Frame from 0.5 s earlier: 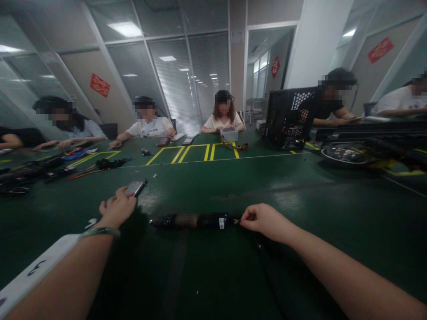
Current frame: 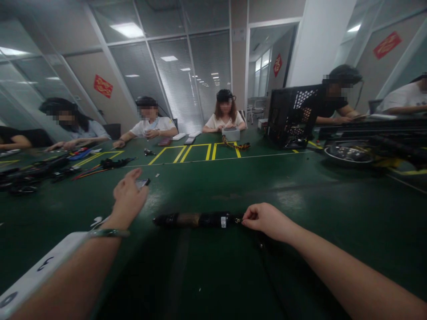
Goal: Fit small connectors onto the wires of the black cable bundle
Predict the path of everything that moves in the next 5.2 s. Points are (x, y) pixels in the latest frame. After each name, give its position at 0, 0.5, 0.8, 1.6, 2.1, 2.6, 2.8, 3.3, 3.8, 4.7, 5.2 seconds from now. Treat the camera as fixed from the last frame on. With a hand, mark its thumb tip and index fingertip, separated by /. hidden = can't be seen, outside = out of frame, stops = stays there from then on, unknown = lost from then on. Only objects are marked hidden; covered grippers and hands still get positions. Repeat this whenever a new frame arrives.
left hand: (146, 184)/(142, 172) (238, 224)/(240, 218) (237, 221)/(238, 217) (235, 221)/(239, 220) (235, 221)/(237, 218) (234, 220)/(237, 218) (233, 219)/(237, 219) (234, 220)/(238, 219) (234, 218)/(238, 215) (234, 219)/(237, 215) (232, 220)/(234, 216)

